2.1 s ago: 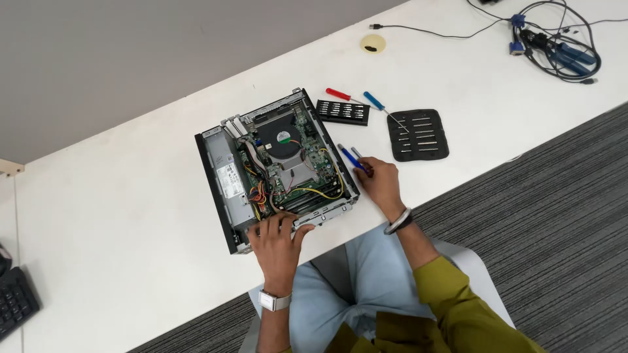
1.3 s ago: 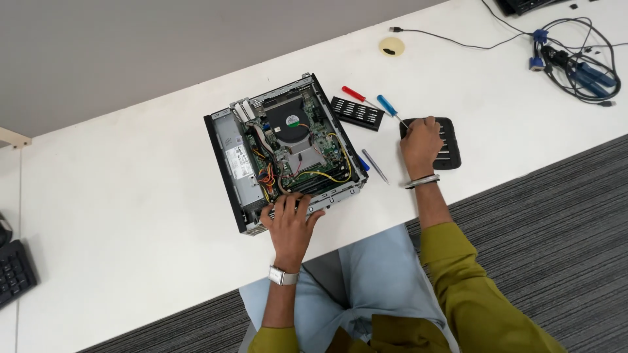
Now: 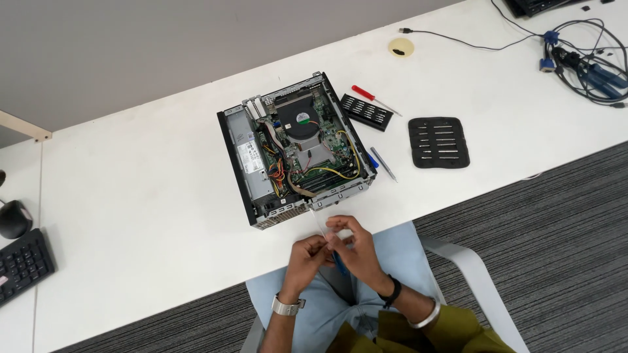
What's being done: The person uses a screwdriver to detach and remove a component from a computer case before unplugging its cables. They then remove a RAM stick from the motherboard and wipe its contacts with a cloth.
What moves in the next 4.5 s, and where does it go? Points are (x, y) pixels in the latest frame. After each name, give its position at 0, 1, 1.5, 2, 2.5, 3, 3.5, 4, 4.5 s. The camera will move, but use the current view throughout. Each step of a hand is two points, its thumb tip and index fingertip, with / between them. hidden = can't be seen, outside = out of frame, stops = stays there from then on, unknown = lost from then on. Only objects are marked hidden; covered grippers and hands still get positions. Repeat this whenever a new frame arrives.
blue-handled screwdriver: (334, 252) (326, 250) (327, 248) (328, 248) (318, 232) (317, 230) (319, 227) (313, 241) (314, 235)
open desktop computer case: (296, 148) (296, 148) (296, 148) (296, 148) (288, 156) (295, 172) stops
left hand: (332, 248)/(335, 248) (327, 248)/(333, 247) (331, 244)/(334, 239) (331, 243)/(335, 236) (320, 222)/(324, 219) (321, 220)/(327, 220) (321, 223)/(320, 203) (317, 234)/(321, 228) (317, 235)/(321, 224)
right hand: (328, 235)/(330, 221) (335, 271)/(329, 278) (334, 265)/(336, 278) (338, 260)/(334, 275) (331, 240)/(327, 251) (329, 244)/(323, 254) (325, 245)/(315, 255) (319, 254)/(309, 264) (320, 245)/(316, 257)

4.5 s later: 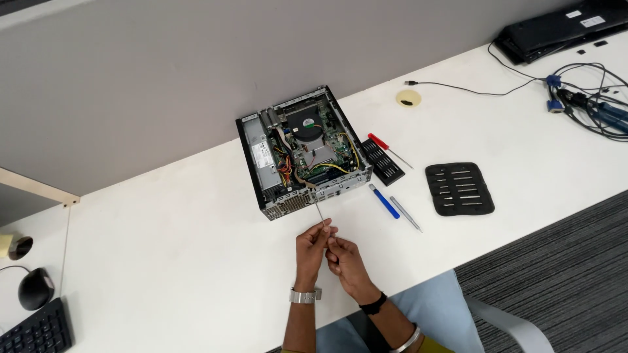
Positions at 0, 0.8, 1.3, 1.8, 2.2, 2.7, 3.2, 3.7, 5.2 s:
blue-handled screwdriver: (325, 227) (326, 223) (327, 224) (327, 222) (328, 221) (326, 215) stops
left hand: (327, 228)/(331, 221) (326, 222)/(331, 223) (299, 195)/(284, 188) stops
right hand: (331, 237)/(328, 250) (332, 227)/(329, 238) (329, 223)/(319, 230) (325, 226)/(323, 221) (325, 223)/(320, 220) (327, 218)/(316, 216) (329, 223)/(326, 209) (336, 214)/(319, 207) (331, 218)/(321, 217)

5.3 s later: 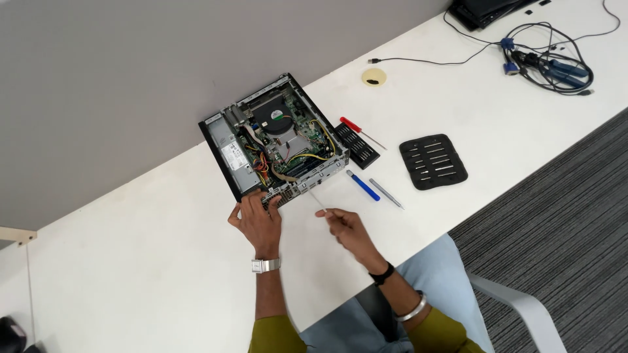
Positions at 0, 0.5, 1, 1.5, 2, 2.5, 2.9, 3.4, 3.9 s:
blue-handled screwdriver: (326, 211) (393, 169) (380, 166) stops
slim silver precision screwdriver: (386, 193) (386, 193) (378, 192) (333, 196) (312, 204) (311, 209) (309, 208) (308, 212) (305, 203)
right hand: (328, 218)/(318, 217) (396, 177)/(395, 163) (378, 194)/(380, 189) (341, 201)/(345, 196) (323, 212)/(325, 214) (319, 214)/(321, 219) (318, 217)/(320, 220) (314, 213)/(307, 211) (305, 201)/(295, 210)

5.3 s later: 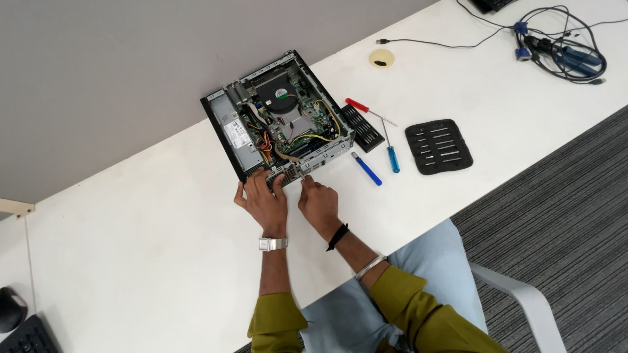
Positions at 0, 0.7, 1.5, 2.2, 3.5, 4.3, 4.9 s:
red-handled screwdriver: (369, 111) (369, 111) (384, 102) (328, 207) (323, 203) stops
slim silver precision screwdriver: (305, 180) (376, 148) (371, 164) stops
left hand: (281, 173)/(268, 174) (281, 173)/(269, 174) (281, 175)/(268, 175) (324, 201)/(329, 203) (322, 194)/(327, 203) (321, 192)/(327, 200) (320, 192)/(327, 198)
right hand: (304, 183)/(306, 183) (375, 144)/(378, 144) (392, 107)/(395, 109) (328, 202)/(329, 200) (333, 218)/(327, 227) (332, 207)/(327, 223) (327, 206)/(320, 222)

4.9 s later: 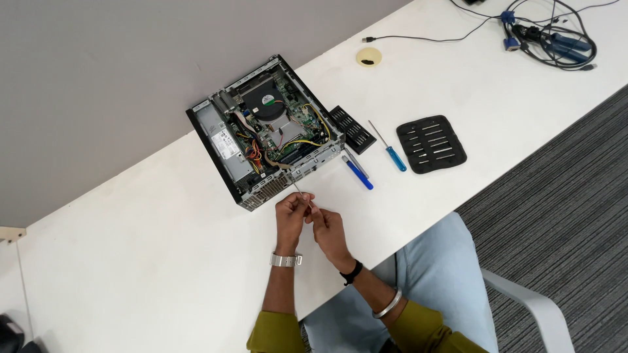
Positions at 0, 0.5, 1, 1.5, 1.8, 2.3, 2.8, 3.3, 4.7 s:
left hand: (307, 194)/(314, 199) (305, 193)/(312, 198) (305, 192)/(312, 195) (306, 191)/(313, 193) (305, 192)/(312, 193) (302, 190)/(310, 190) stops
right hand: (315, 207)/(309, 223) (318, 205)/(312, 215) (313, 203)/(309, 212) (313, 204)/(308, 211) (312, 208)/(310, 206) (315, 203)/(305, 207) (314, 208)/(311, 205) (318, 203)/(312, 203) (310, 213)/(306, 205)

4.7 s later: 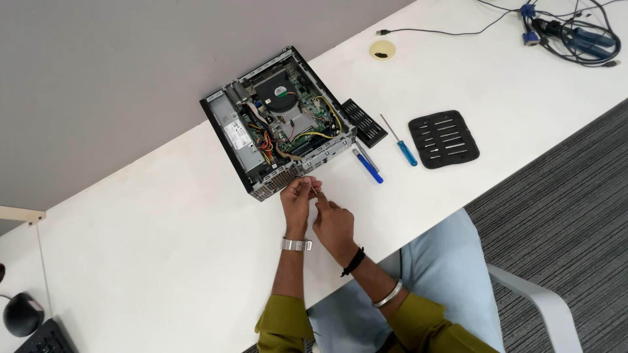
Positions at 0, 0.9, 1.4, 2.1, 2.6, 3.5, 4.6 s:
red-handled screwdriver: (318, 197) (321, 198) (319, 198) (320, 195) (325, 198) (332, 199) (357, 192)
left hand: (308, 179)/(314, 179) (305, 179)/(312, 179) (308, 178)/(314, 178) (306, 177)/(312, 177) (305, 176)/(313, 178) (298, 174)/(303, 177) (335, 187)/(339, 190)
right hand: (315, 206)/(311, 198) (325, 196)/(315, 196) (319, 202)/(317, 190) (320, 200)/(320, 188) (324, 205)/(322, 192) (330, 205)/(328, 199) (346, 195)/(343, 195)

